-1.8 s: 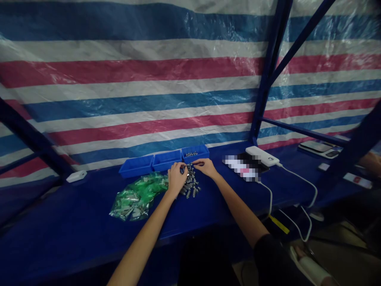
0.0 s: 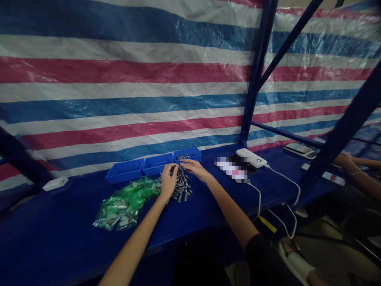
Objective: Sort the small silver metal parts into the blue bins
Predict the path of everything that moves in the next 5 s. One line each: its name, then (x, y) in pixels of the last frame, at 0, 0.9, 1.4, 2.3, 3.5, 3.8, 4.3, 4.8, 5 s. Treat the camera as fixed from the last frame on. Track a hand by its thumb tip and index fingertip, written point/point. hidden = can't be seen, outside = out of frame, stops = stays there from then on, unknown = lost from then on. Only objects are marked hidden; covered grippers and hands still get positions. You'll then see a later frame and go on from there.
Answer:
small silver metal part: (179, 162) (179, 165) (189, 157) hidden hidden hidden hidden hidden hidden
left hand: (178, 166)/(179, 166) (178, 167)/(180, 167) (177, 170)/(177, 166) (188, 180)/(188, 181) (184, 175)/(182, 178) (178, 170)/(177, 172) (178, 175)/(179, 176) (183, 177)/(185, 177) (185, 176)/(187, 176)
right hand: (182, 165)/(179, 161) (180, 166)/(178, 166) (189, 159)/(190, 152) (188, 175)/(186, 171) (186, 173)/(185, 169) (187, 171)/(184, 168) (193, 171)/(189, 167) (195, 171)/(195, 169) (193, 171)/(192, 170)

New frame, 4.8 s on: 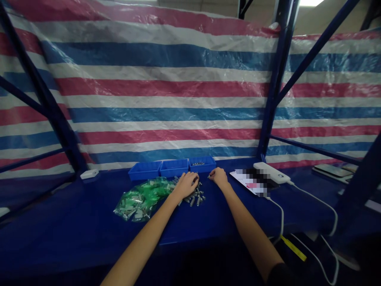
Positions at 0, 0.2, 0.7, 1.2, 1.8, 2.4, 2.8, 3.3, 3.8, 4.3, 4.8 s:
small silver metal part: hidden hidden hidden hidden hidden hidden hidden (198, 176) (192, 166) (199, 165) (195, 167)
left hand: (197, 180)/(199, 181) (199, 179)/(201, 180) (202, 207)/(203, 203) (199, 204)/(200, 198) (200, 192)/(202, 190) (195, 175)/(195, 175) (195, 176)/(195, 176) (193, 173)/(193, 175) (192, 166)/(196, 170) (190, 166)/(194, 175) (192, 170)/(194, 173)
right hand: (209, 178)/(209, 176) (207, 177)/(206, 177) (212, 182)/(210, 179) (216, 190)/(213, 185) (206, 183)/(204, 180) (198, 176)/(196, 174) (199, 179)/(198, 178) (201, 179)/(199, 177) (193, 171)/(189, 166) (198, 164)/(197, 167) (196, 171)/(194, 167)

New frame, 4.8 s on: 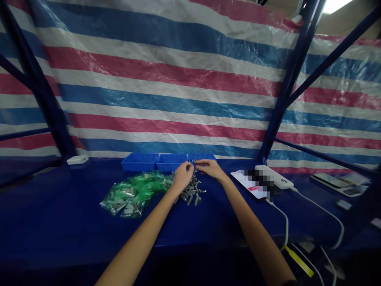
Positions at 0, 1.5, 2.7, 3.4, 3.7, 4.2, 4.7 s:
small silver metal part: hidden hidden (197, 176) (199, 165) (196, 164) (197, 165) (210, 164)
left hand: (192, 166)/(194, 170) (196, 165)/(198, 164) (195, 176)/(195, 175) (199, 169)/(199, 166) (195, 166)/(196, 164) (197, 165)/(195, 172) (188, 164)/(190, 165)
right hand: (196, 168)/(195, 164) (197, 167)/(197, 166) (200, 181)/(197, 177) (199, 167)/(198, 165) (197, 169)/(196, 163) (197, 166)/(195, 168) (209, 161)/(208, 164)

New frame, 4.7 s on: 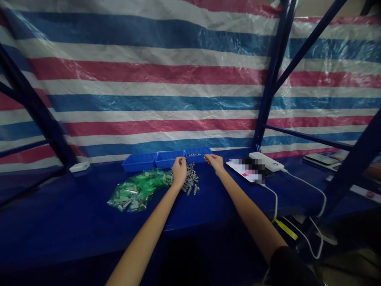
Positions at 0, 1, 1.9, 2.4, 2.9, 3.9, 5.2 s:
small silver metal part: hidden (194, 170) (193, 157) (193, 160) (195, 154) hidden hidden
left hand: (184, 159)/(186, 159) (193, 172)/(193, 171) (193, 159)/(193, 158) (191, 159)/(191, 163) (186, 161)/(186, 159) (193, 163)/(193, 166) (187, 159)/(190, 167)
right hand: (204, 154)/(204, 157) (196, 174)/(192, 170) (194, 159)/(192, 156) (193, 160)/(191, 160) (197, 152)/(197, 148) (194, 163)/(192, 162) (194, 170)/(192, 167)

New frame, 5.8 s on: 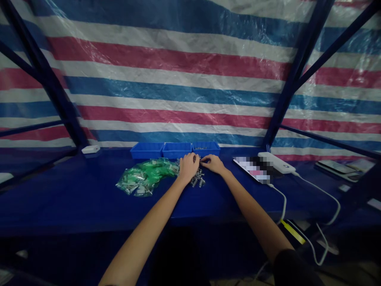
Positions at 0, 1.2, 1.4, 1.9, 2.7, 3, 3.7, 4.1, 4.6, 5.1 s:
small silver metal part: (201, 162) (197, 150) (205, 153) hidden hidden hidden hidden hidden hidden hidden
small silver metal part: hidden hidden hidden hidden hidden (202, 164) (202, 153) (201, 151) (199, 152) (198, 153)
left hand: (198, 156)/(197, 160) (195, 152)/(199, 158) (192, 151)/(196, 158) (198, 158)/(199, 161) (201, 166)/(200, 166) (200, 165)/(202, 162) (198, 153)/(197, 159) (199, 153)/(198, 155) (200, 153)/(201, 153) (197, 153)/(198, 159)
right hand: (201, 163)/(200, 162) (199, 151)/(197, 151) (204, 152)/(204, 151) (202, 165)/(199, 160) (202, 166)/(201, 164) (201, 166)/(200, 164) (201, 155)/(201, 154) (203, 152)/(200, 149) (200, 154)/(198, 150) (199, 153)/(197, 154)

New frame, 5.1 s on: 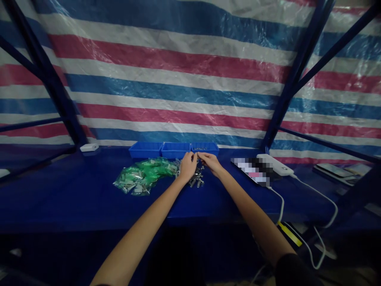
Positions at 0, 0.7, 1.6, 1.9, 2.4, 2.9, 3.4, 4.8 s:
small silver metal part: hidden hidden hidden (199, 165) (198, 154) (197, 155) (196, 152) (200, 154)
right hand: (198, 153)/(195, 154) (201, 155)/(200, 151) (200, 170)/(198, 167) (200, 168)/(200, 166) (198, 157)/(199, 154) (198, 156)/(200, 154) (198, 155)/(197, 152) (201, 157)/(200, 154)

